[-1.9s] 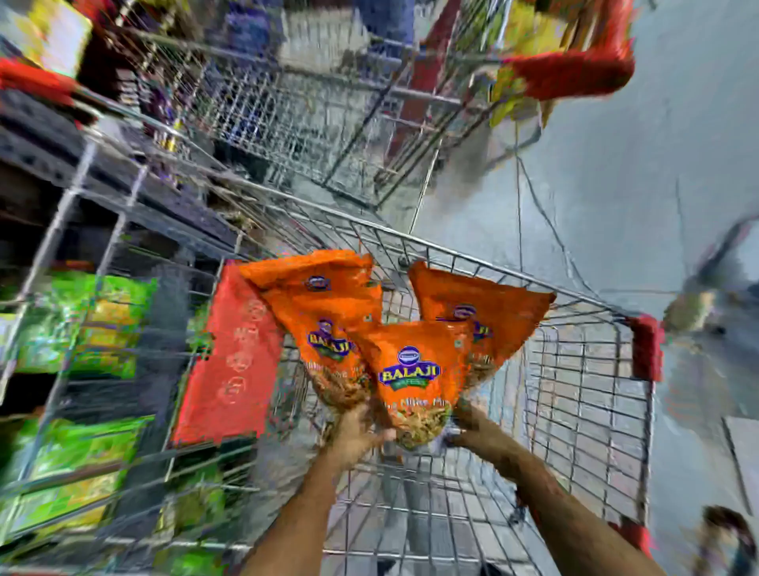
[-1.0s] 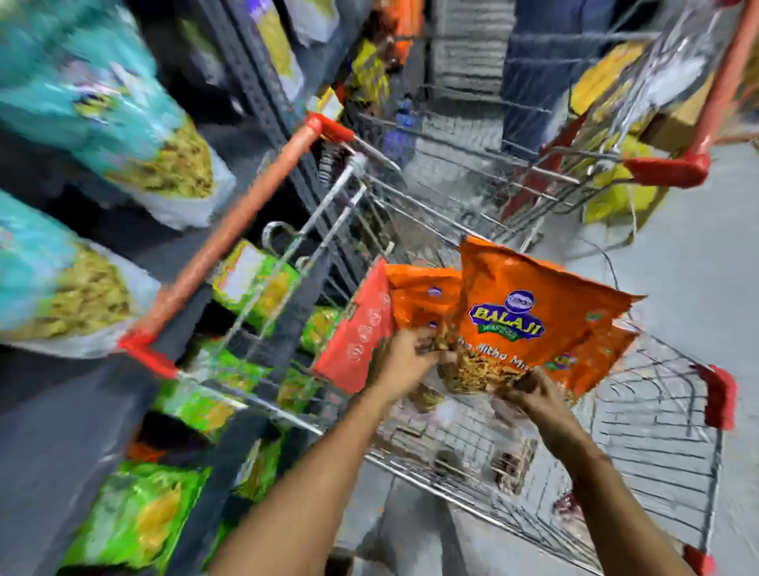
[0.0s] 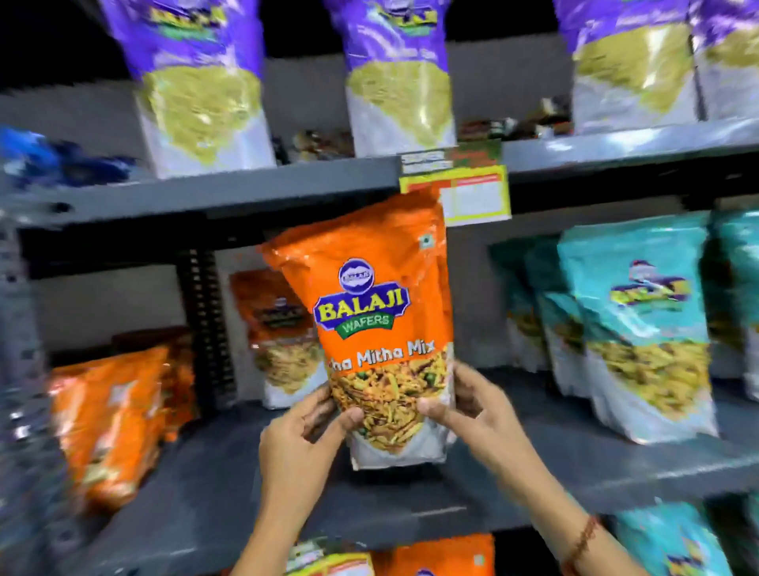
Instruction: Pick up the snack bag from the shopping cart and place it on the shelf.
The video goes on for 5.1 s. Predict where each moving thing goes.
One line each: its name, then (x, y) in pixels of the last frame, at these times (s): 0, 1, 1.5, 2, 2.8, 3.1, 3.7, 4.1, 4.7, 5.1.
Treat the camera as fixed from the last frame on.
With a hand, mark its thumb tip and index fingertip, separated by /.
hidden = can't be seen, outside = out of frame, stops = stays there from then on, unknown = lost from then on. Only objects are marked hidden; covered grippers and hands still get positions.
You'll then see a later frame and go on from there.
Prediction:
orange Balaji snack bag: (374, 327) (249, 352) stops
orange Balaji snack bag: outside outside outside outside outside outside hidden outside (558, 316) (419, 325)
left hand: (361, 417)/(341, 386) (231, 393)/(215, 383) (261, 371)/(243, 350) (607, 392)/(584, 356) outside outside outside outside (507, 439)/(492, 384) (409, 388)/(396, 366)
right hand: (413, 405)/(417, 369) (269, 395)/(274, 373) (316, 345)/(337, 318) (623, 374)/(652, 332) unknown

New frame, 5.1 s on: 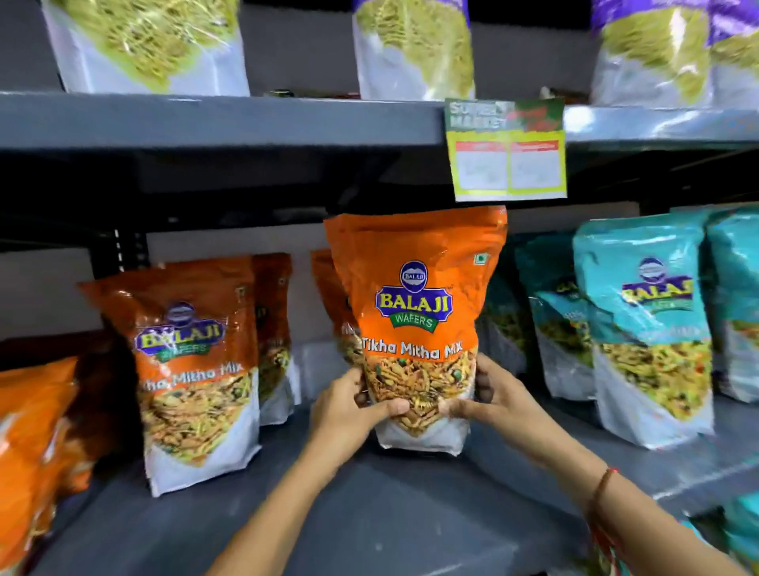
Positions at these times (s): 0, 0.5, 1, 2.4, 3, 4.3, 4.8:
orange Balaji snack bag: (417, 327) (402, 332) (397, 334) hidden hidden (408, 333) (408, 333)
orange Balaji snack bag: hidden hidden hidden hidden hidden (683, 375) (307, 352)
left hand: (416, 404)/(389, 375) (404, 389)/(380, 376) (404, 386)/(374, 379) unknown
right hand: (441, 412)/(444, 362) (422, 396)/(423, 363) (419, 395)/(415, 364) unknown

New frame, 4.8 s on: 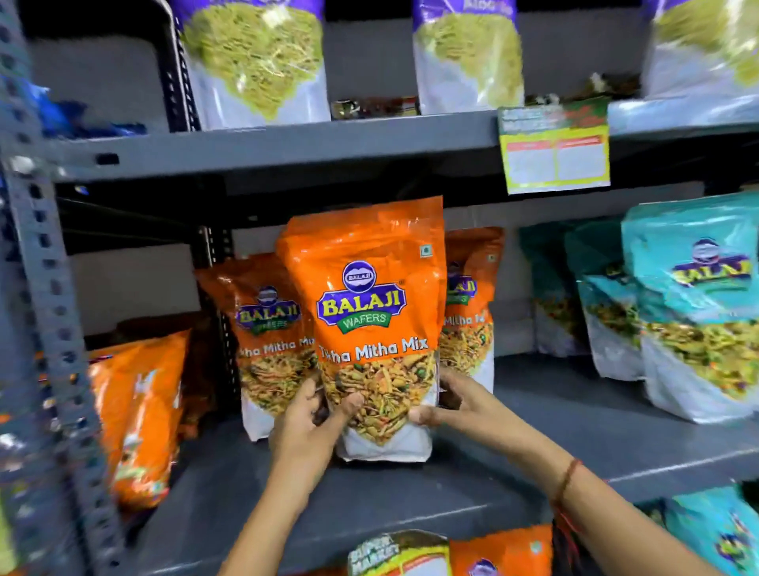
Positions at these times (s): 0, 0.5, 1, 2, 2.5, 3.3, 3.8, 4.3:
orange Balaji snack bag: (374, 327) (362, 340) stops
orange Balaji snack bag: outside outside outside outside outside outside outside (605, 307)
left hand: (364, 396)/(343, 367) (356, 392)/(338, 376) (441, 361)/(409, 324) outside outside outside (757, 416)/(709, 385) (581, 373)/(560, 378)
right hand: (411, 414)/(404, 375) (397, 410)/(389, 374) (490, 368)/(501, 329) unknown

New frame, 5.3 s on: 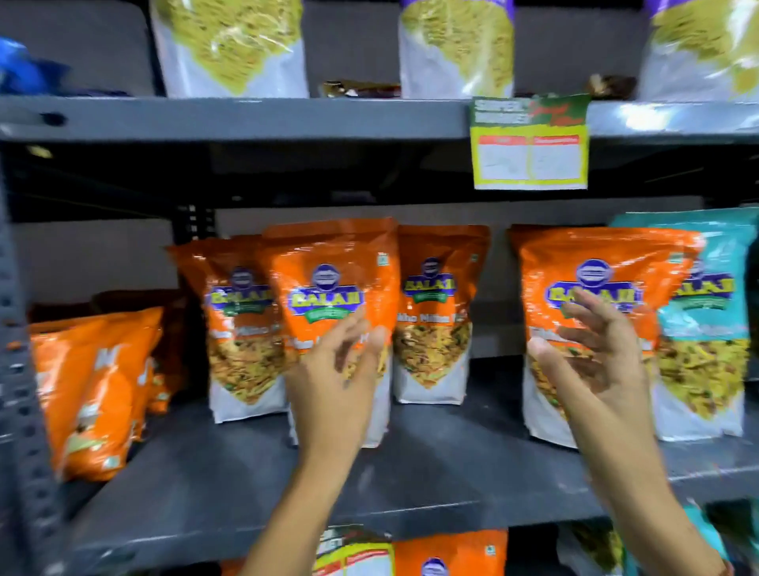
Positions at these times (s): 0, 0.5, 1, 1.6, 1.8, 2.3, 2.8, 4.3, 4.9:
orange Balaji snack bag: (240, 327) (255, 322) (274, 321) (297, 321) stops
orange Balaji snack bag: (332, 315) (332, 315) (332, 315) (332, 315) (332, 315) (332, 315) (337, 336) (243, 351) (243, 351)
left hand: (365, 326)/(350, 305) (204, 372)/(189, 365) (197, 370)/(208, 365) (231, 368)/(240, 361) (231, 367)/(241, 359) (289, 377)/(279, 358) (320, 423)/(298, 363) (377, 366)/(356, 316) (427, 379)/(398, 366)
right hand: (519, 347)/(552, 290) (193, 388)/(230, 355) (226, 360)/(267, 361) (234, 365)/(295, 360) (227, 365)/(289, 349) (334, 361)/(385, 309) (344, 442)/(351, 374) (428, 346)/(468, 306) (428, 395)/(453, 345)

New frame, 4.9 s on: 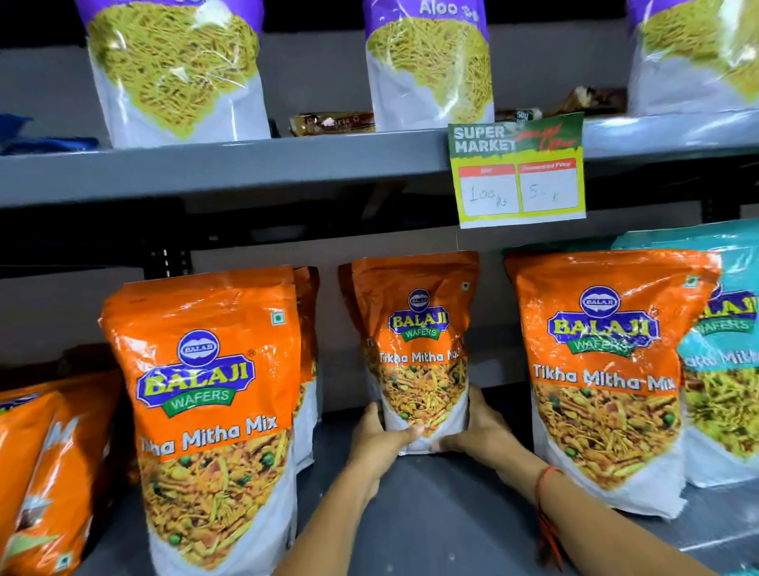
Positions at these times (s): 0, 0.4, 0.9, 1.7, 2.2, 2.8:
orange Balaji snack bag: (420, 348) (404, 351) (407, 352) stops
orange Balaji snack bag: (607, 374) (607, 374) (607, 374) (588, 365) (470, 361) (428, 389)
left hand: (427, 428)/(395, 410) (414, 437)/(386, 425) (413, 419)/(363, 395) (604, 477)/(563, 440) (511, 493)/(454, 456) (464, 507)/(407, 475)
right hand: (430, 446)/(454, 383) (422, 458)/(437, 393) (426, 444)/(453, 381) (653, 498)/(656, 449) (534, 502)/(526, 438) (488, 510)/(479, 453)

